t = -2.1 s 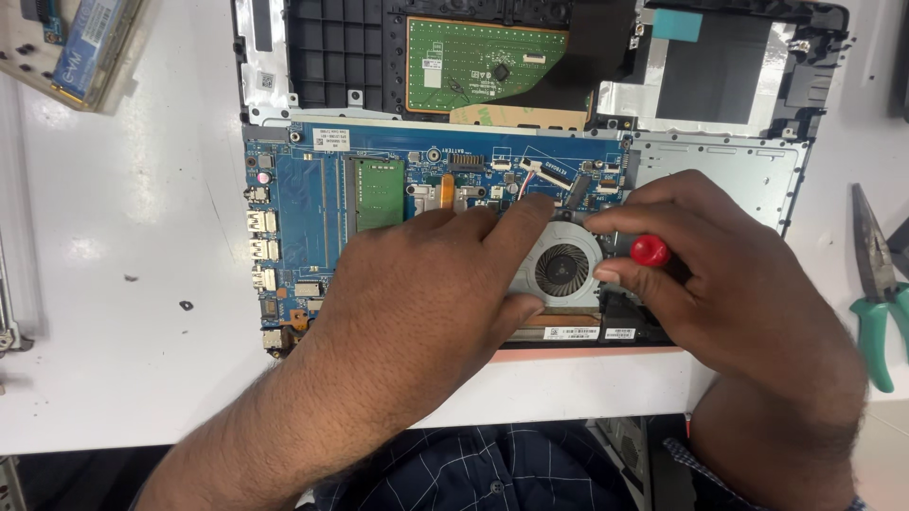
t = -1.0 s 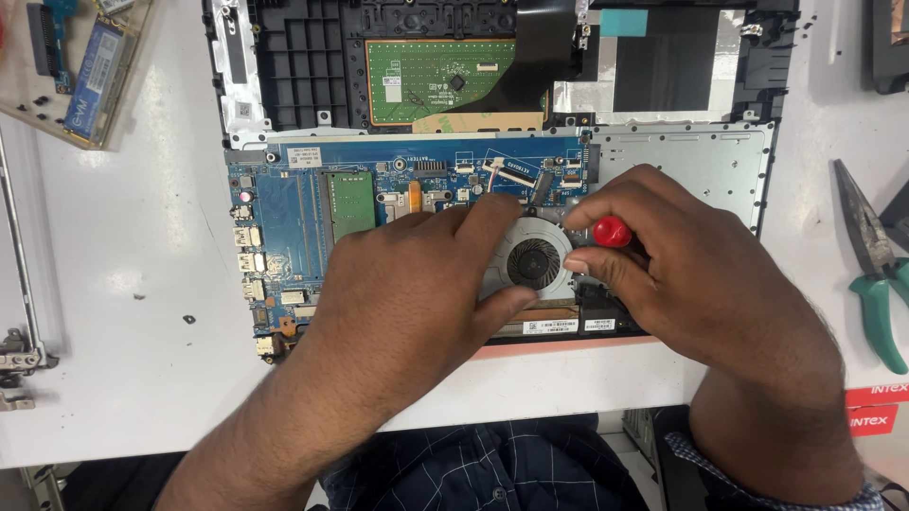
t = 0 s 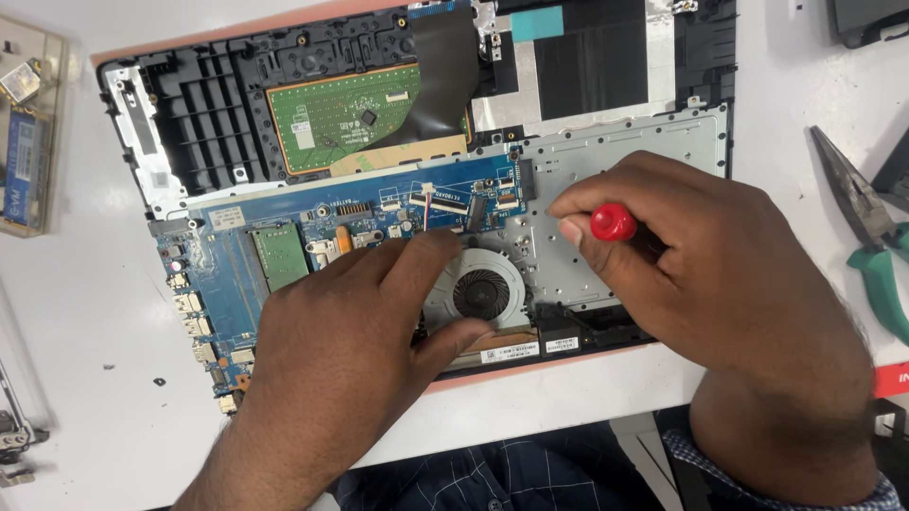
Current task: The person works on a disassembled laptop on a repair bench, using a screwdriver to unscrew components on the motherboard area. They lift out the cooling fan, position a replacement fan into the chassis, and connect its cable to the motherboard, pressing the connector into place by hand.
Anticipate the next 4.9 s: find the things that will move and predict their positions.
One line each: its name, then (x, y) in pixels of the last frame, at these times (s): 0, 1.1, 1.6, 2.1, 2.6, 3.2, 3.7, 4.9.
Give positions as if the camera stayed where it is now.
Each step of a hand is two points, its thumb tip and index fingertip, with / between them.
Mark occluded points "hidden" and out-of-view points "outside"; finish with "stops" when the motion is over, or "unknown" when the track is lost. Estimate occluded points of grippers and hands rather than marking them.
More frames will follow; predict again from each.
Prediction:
red-capped black screwdriver: (615, 224) (598, 234) (566, 284) (666, 247) (683, 342) (650, 369) (652, 375) (650, 357)
silver laptop cooling fan: (480, 292) (453, 308) (466, 302) (477, 297) (470, 308) (469, 305) (469, 304) (476, 300)
thin red, white and black cable with white connector: (428, 216) (421, 215) (442, 210) (445, 205) (444, 235) (456, 223) (456, 224) (460, 251)
left hand: (486, 339)/(442, 256) (447, 350)/(416, 268) (468, 329)/(431, 261) (470, 329)/(445, 260) (479, 383)/(455, 256) (489, 355)/(455, 255) (490, 345)/(455, 261) (498, 349)/(472, 268)
right hand: (569, 230)/(566, 211) (595, 242)/(579, 185) (579, 309)/(548, 258) (581, 258)/(576, 262) (670, 338)/(637, 323) (633, 367)/(608, 334) (623, 380)/(607, 345) (634, 381)/(610, 333)

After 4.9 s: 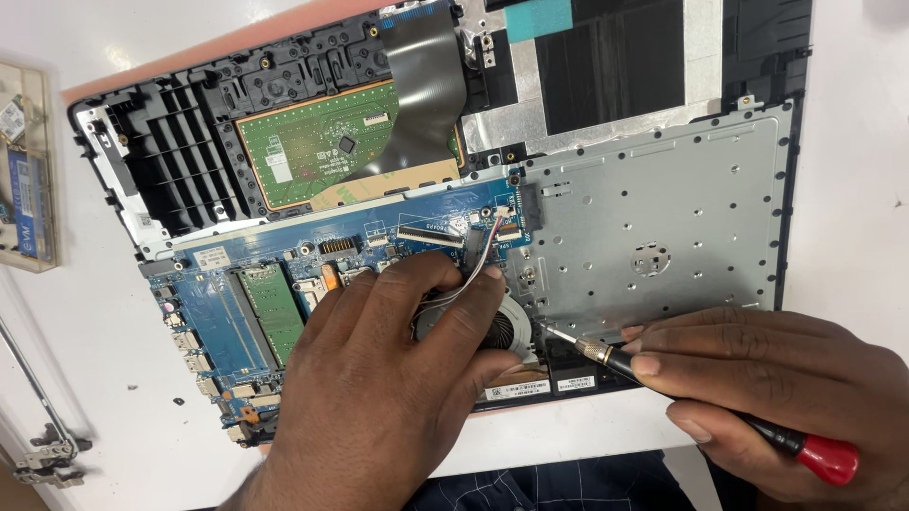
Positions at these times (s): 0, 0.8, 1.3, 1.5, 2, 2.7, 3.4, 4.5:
red-capped black screwdriver: (696, 397) (706, 391) (722, 378) (727, 381) (724, 382) (721, 393) (718, 384) (753, 303)
thin red, white and black cable with white connector: (466, 284) (468, 285) (474, 284) (479, 282) (482, 269) (471, 267) (466, 278) (478, 269)
right hand: (675, 422)/(648, 367) (705, 383)/(673, 351) (721, 372)/(686, 352) (719, 368)/(684, 348) (727, 366)/(686, 350) (700, 379)/(668, 354) (723, 369)/(676, 349) (793, 289)/(753, 245)

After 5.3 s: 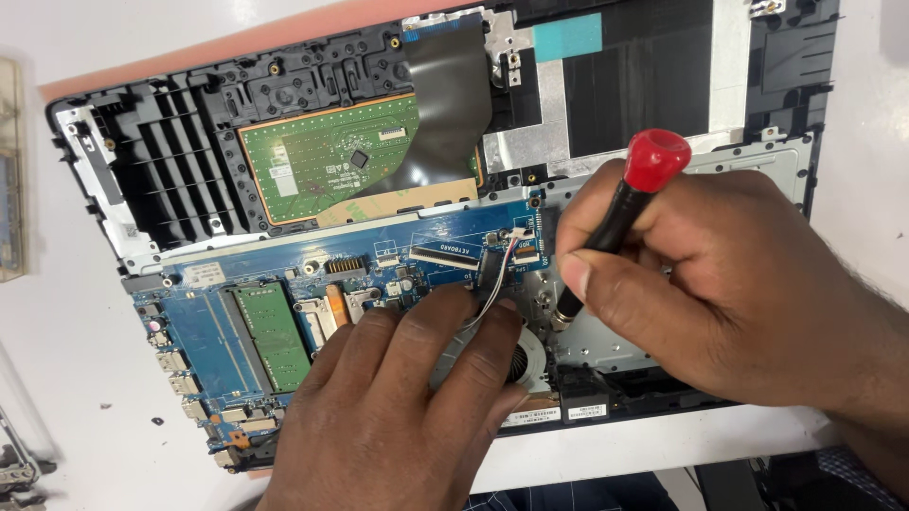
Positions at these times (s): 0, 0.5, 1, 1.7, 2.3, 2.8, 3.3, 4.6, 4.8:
red-capped black screwdriver: (611, 231) (608, 228) (626, 219) (807, 262) (809, 265) (667, 286) (532, 295) (616, 268) (609, 272)
silver laptop cooling fan: (516, 359) (516, 355) (520, 352) (495, 349) (505, 333) (513, 327) (479, 365) stops
thin red, white and black cable with white connector: (491, 298) (486, 301) (494, 293) (462, 304) (462, 304) (462, 304) (433, 284) (499, 295) (498, 262)
left hand: (524, 412)/(501, 319) (530, 407)/(502, 313) (511, 390)/(503, 312) (500, 441)/(505, 372) (498, 431)/(515, 374) (525, 420)/(495, 361) (450, 369)/(391, 328) (435, 339)/(444, 304) (402, 351)/(388, 315)
right hand: (587, 273)/(590, 272) (583, 261)/(588, 267) (605, 247)/(602, 256) (861, 229)/(824, 220) (865, 247)/(827, 241) (623, 306)/(602, 275) (569, 293)/(489, 253) (610, 281)/(585, 242) (610, 278)/(578, 241)

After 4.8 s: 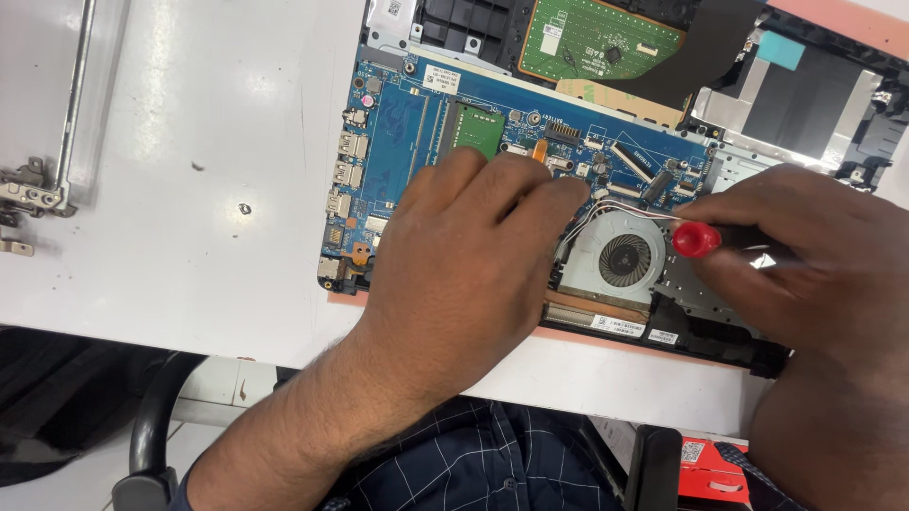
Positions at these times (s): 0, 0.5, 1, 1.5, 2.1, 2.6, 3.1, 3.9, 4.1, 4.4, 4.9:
red-capped black screwdriver: (704, 238) (697, 246) (694, 252) (666, 271) (672, 270) (668, 247) (753, 264) (730, 241) (763, 247) (781, 256) (697, 230)
thin red, white and black cable with white connector: (619, 204) (617, 207) (627, 220) (595, 212) (595, 219) (588, 218) (621, 216) (621, 221) stops
left hand: (555, 230)/(578, 188) (563, 248)/(576, 208) (571, 251)/(592, 225) (559, 269)/(569, 242) (559, 280)/(563, 227) (566, 292)/(567, 241) (585, 306)/(580, 247) (589, 302)/(576, 261) (579, 307)/(567, 273) (574, 297)/(566, 258) (563, 304)/(563, 248)
right hand: (697, 246)/(695, 207) (677, 251)/(691, 210) (672, 261)/(677, 212) (636, 245)/(632, 207) (636, 249)/(630, 218) (637, 249)/(621, 202) (728, 252)/(663, 195) (733, 245)/(666, 194) (756, 228)/(682, 183) (753, 233)/(705, 207) (709, 258)/(667, 204)

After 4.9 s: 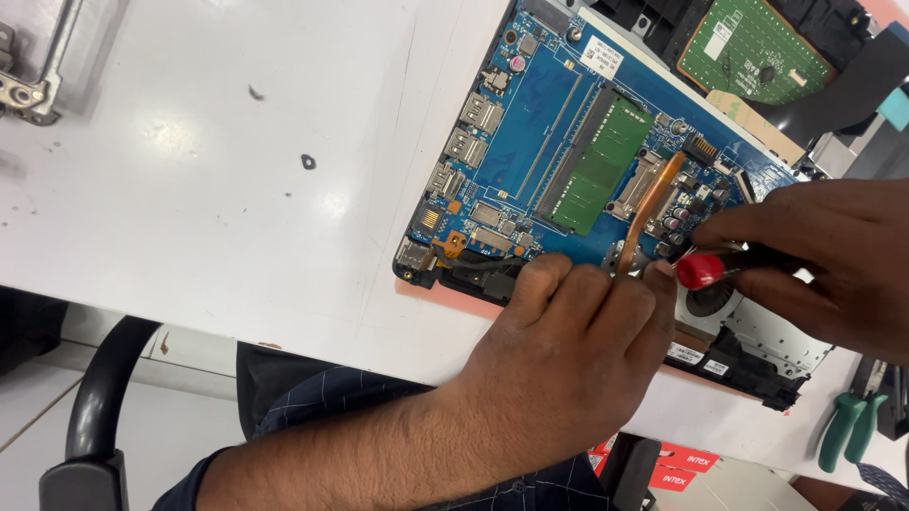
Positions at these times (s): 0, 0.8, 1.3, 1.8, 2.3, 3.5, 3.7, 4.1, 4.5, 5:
red-capped black screwdriver: (729, 263) (725, 285) (725, 279) (722, 266) (693, 249) (740, 238) (752, 258) (738, 254) (708, 253) (750, 256)
left hand: (646, 330)/(660, 274) (658, 333)/(656, 303) (658, 332)/(649, 303) (646, 327)/(653, 288) (640, 328)/(653, 289) (656, 322)/(661, 288) (652, 326)/(658, 291) (652, 325)/(657, 291) (649, 325)/(656, 294) (646, 322)/(658, 285)
right hand: (734, 291)/(704, 232) (732, 297)/(711, 237) (734, 296)/(697, 236) (734, 281)/(697, 230) (715, 264)/(685, 220) (751, 267)/(726, 235) (755, 275)/(720, 232) (751, 270)/(726, 236) (732, 277)/(717, 243) (731, 275)/(699, 230)

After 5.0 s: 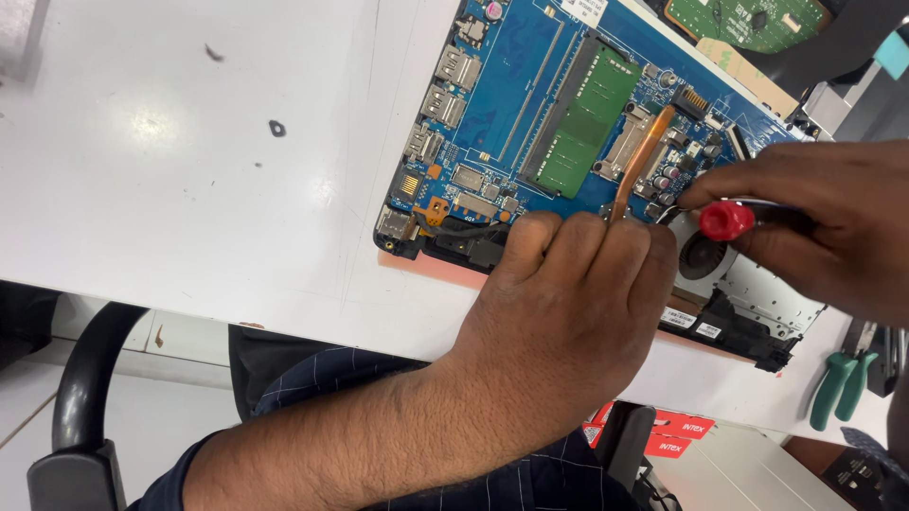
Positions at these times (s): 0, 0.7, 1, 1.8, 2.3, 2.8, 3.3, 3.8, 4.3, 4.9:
red-capped black screwdriver: (743, 217) (713, 213) (722, 204) (748, 185) (803, 243) (718, 238) (692, 195) (667, 200) (681, 234) (681, 281)
thin red, white and black cable with white connector: (669, 212) (666, 211) (666, 209) (666, 205) (706, 215) (667, 264) (627, 314) (617, 313) (659, 223) (668, 238)
left hand: (638, 283)/(650, 244) (648, 280)/(665, 246) (650, 254)/(664, 228) (624, 269)/(673, 225) (626, 273)/(662, 200) (646, 245)/(738, 149) (620, 267)/(664, 246) (618, 271)/(655, 248) (634, 285)/(656, 251) (646, 299)/(634, 283)
right hand: (724, 238)/(692, 193) (707, 232)/(692, 185) (703, 232)/(693, 181) (713, 211)/(719, 181) (753, 239)/(759, 226) (713, 265)/(730, 215) (691, 211)/(680, 161) (670, 223)/(663, 176) (690, 259)/(669, 185) (710, 276)/(679, 205)

